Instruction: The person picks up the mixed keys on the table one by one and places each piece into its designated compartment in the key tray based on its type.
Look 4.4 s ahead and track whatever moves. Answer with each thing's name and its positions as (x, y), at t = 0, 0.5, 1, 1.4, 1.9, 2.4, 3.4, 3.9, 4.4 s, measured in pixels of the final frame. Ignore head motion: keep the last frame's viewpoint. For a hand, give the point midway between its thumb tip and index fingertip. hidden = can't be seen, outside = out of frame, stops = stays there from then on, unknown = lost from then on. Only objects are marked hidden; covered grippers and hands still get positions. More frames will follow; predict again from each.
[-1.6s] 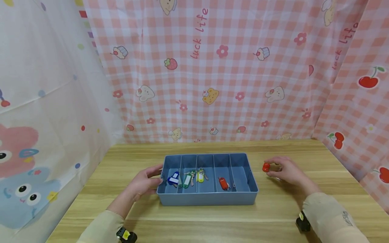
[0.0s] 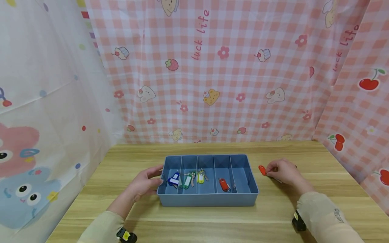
key with red tag: (264, 171) (264, 171) (266, 170) (268, 171) (268, 171) (268, 165) (254, 155) (243, 156) (233, 161)
right hand: (262, 172) (263, 170) (264, 167) (265, 165) (266, 162) (265, 157) (252, 147) (241, 148) (230, 152)

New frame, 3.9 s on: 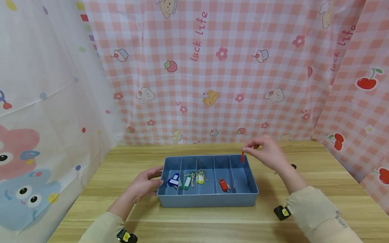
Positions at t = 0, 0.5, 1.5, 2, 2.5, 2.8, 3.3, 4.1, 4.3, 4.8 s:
key with red tag: (243, 157) (232, 161) (225, 170) (225, 170) (225, 172) (220, 179) stops
right hand: (240, 148) (229, 153) (221, 161) (222, 161) (221, 160) (220, 158) (221, 159) (227, 163) (230, 164) (240, 166)

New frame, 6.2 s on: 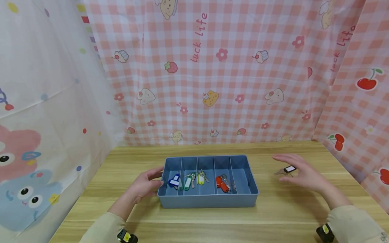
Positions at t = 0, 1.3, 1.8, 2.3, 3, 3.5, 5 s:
key with black tag: (288, 170) (288, 170) (288, 170) (288, 170) (286, 171) (283, 174) (270, 171)
right hand: (271, 166) (280, 167) (280, 168) (281, 168) (279, 169) (276, 170) (266, 164)

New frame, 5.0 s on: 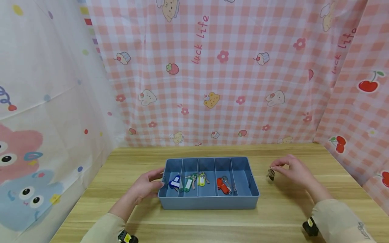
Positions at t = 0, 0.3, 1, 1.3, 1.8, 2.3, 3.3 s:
key with black tag: (271, 173) (268, 170) (259, 163) (255, 163) (249, 167) (246, 172) (245, 176)
right hand: (267, 166) (265, 162) (256, 155) (252, 154) (246, 158) (242, 163) (241, 168)

